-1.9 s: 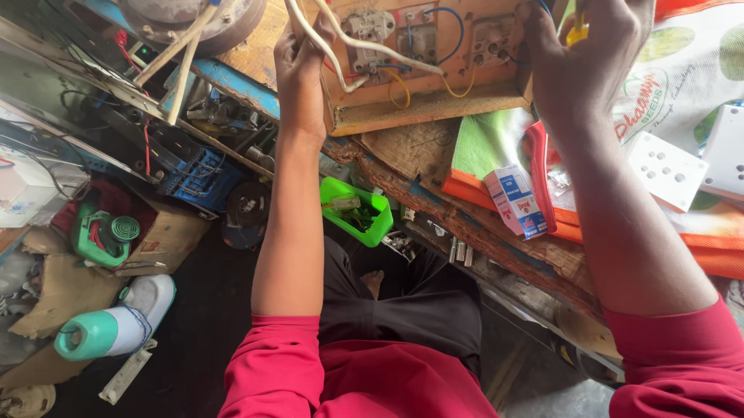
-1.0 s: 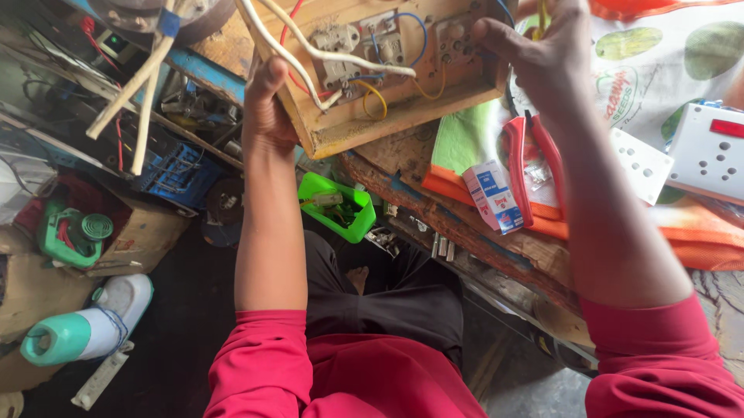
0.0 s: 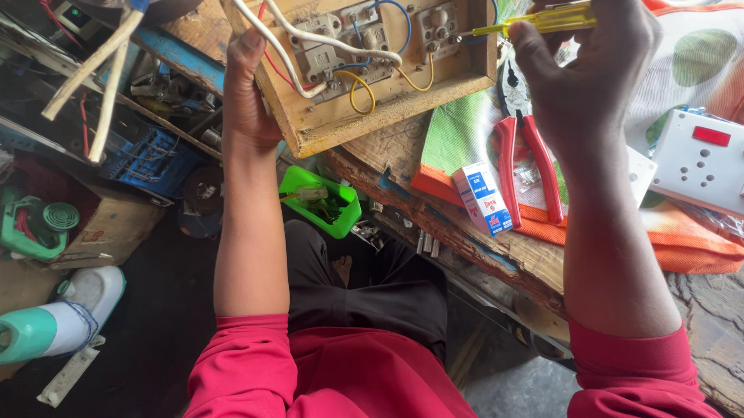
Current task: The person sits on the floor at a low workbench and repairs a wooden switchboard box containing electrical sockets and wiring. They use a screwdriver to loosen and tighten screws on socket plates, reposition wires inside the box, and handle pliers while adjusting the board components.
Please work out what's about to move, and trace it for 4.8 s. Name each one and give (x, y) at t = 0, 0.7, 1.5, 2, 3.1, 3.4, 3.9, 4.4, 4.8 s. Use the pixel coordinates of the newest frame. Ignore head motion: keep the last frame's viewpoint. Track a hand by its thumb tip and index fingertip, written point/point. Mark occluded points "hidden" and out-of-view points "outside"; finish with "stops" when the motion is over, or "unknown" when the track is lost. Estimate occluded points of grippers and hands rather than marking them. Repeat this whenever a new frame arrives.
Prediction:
wooden switchboard box with white front: (374, 58) (375, 64) (373, 63) (376, 61) (358, 67) (319, 70) (323, 74) stops
yellow tester screwdriver: (532, 22) (539, 107) (530, 118) (587, 89) (537, 116) (519, 125) (476, 126) (442, 127) (446, 126)
left hand: (251, 39)/(280, 6) (232, 47)/(268, 19) (220, 49)/(248, 26) (248, 36)/(262, 9) unknown
right hand: (534, 39)/(562, 6) (496, 60)/(481, 54) (492, 55)/(497, 25) (556, 32)/(561, 8) (472, 122)/(512, 64) (407, 154)/(392, 130) (390, 155)/(394, 106) (390, 158)/(397, 109) (392, 155)/(401, 109)

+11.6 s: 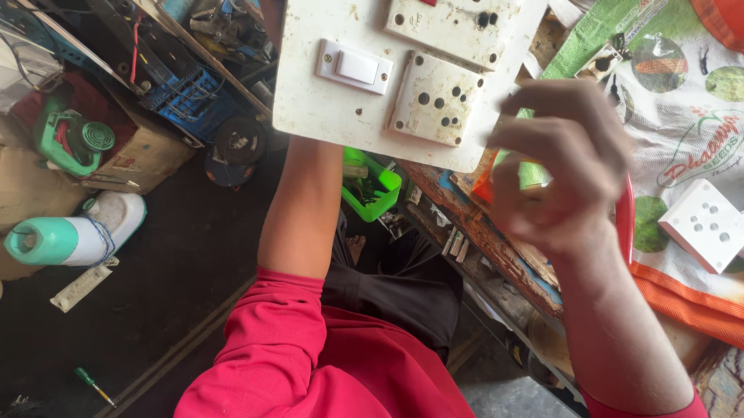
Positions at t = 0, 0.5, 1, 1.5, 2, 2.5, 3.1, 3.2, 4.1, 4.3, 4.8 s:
wooden switchboard box with white front: hidden (416, 51) (593, 31) (572, 34) (531, 33) (525, 31) (512, 37) stops
yellow tester screwdriver: hidden (504, 159) (716, 90) outside (728, 55) (697, 65) (686, 73) (687, 73) (572, 64) (527, 70) (532, 66)
right hand: (473, 169)/(500, 120) (427, 134)/(466, 65) (636, 104)/(669, 40) (684, 102)/(685, 36) (669, 106)/(660, 83) (650, 85)/(633, 85) (638, 74)/(642, 36) (639, 72)/(647, 28) (585, 86)/(596, 69) (520, 92)/(533, 85) (536, 89)/(552, 86)

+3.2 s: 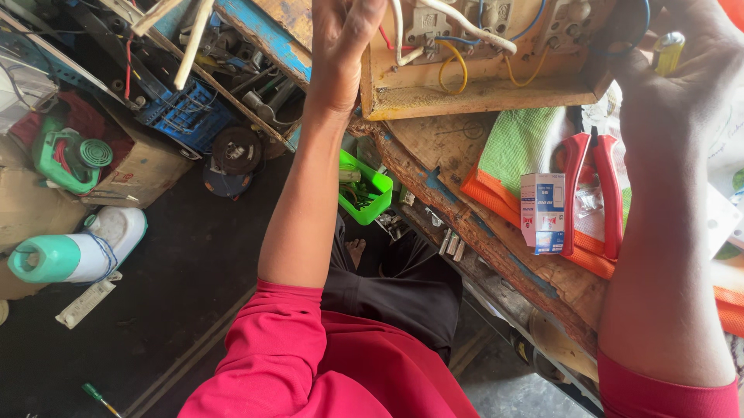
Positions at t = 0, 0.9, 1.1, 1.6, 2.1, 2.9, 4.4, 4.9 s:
wooden switchboard box with white front: (494, 33) (492, 31) (489, 30) (493, 33) (501, 34) (502, 35) (526, 71) (488, 99)
yellow tester screwdriver: (667, 58) (548, 55) (506, 64) (510, 59) (508, 73) (499, 73) outside (519, 91)
left hand: (383, 9)/(367, 4) (391, 23)/outside (394, 28)/outside (405, 35)/outside (407, 47)/outside (400, 64)/outside (426, 95)/(383, 52) (420, 122)/(397, 115)
right hand: (621, 60)/(625, 16) (563, 76)/(572, 58) (501, 86)/(512, 78) (516, 82)/(530, 77) (512, 81)/(522, 91) (500, 93)/(509, 96) (670, 56)/(666, 56) (467, 109)/(475, 78)

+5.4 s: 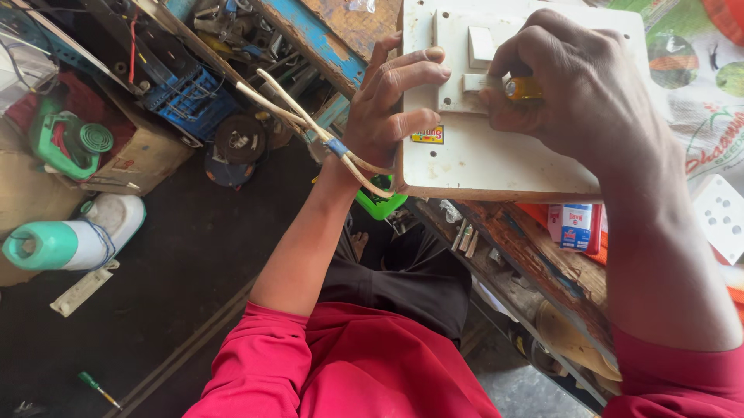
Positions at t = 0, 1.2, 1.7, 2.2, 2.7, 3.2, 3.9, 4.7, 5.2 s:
yellow tester screwdriver: (525, 88) (527, 74) (590, 128) (500, 136) (551, 150) (476, 150) (544, 182) (541, 25) (490, 41)
left hand: (449, 134)/(430, 118) (456, 131)/(434, 117) (458, 128)/(435, 118) (454, 125)/(434, 117) stops
right hand: (482, 101)/(508, 77) (497, 90)/(511, 63) (545, 124)/(590, 112) (468, 180)/(477, 179) (517, 147)/(547, 146) (441, 193)/(449, 172) (523, 177)/(511, 147) (567, 10)/(546, 19) (482, 30)/(477, 32)

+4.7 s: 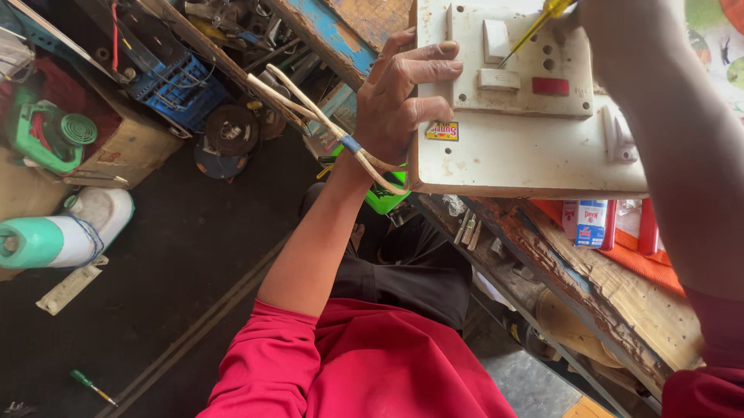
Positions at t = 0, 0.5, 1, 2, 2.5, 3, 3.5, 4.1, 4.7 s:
yellow tester screwdriver: (549, 14) (496, 30) (530, 54) (634, 131) (590, 180) (583, 179) (616, 66) (573, 85) (658, 125)
small white fuse carrier: (499, 80) (499, 80) (499, 80) (551, 59) (521, 126) (511, 129) (532, 62) (496, 78) (492, 79)
right hand: outside/(554, 8) (488, 19)/(482, 21) (485, 56)/(479, 49) (583, 40)/(562, 44) (562, 105)/(538, 108) (552, 110)/(533, 117) (535, 77)/(546, 55) (520, 79)/(507, 76) (522, 85)/(490, 82)

